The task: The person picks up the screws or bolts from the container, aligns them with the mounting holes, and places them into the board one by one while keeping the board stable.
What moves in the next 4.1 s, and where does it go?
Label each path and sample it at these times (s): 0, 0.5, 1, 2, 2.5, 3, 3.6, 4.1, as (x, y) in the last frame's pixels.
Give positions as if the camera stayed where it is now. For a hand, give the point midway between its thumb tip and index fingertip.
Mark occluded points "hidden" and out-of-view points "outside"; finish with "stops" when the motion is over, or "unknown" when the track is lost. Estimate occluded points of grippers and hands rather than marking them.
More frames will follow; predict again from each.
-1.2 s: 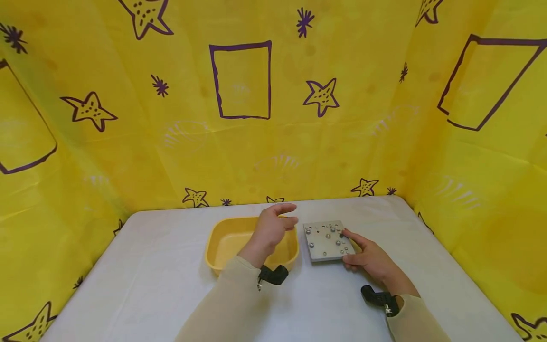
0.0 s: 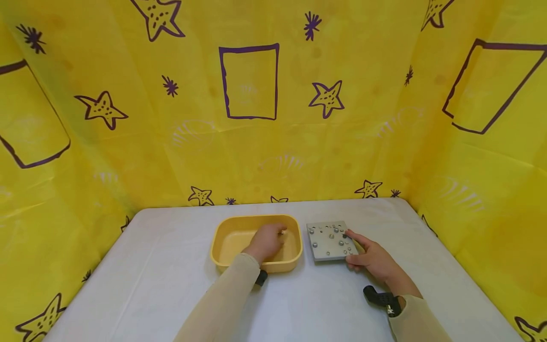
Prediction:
small metal screw: hidden hidden hidden (308, 224) (317, 225) (319, 225) hidden hidden
left hand: (281, 236) (275, 240) (273, 241) (306, 216) (316, 219) (317, 223) stops

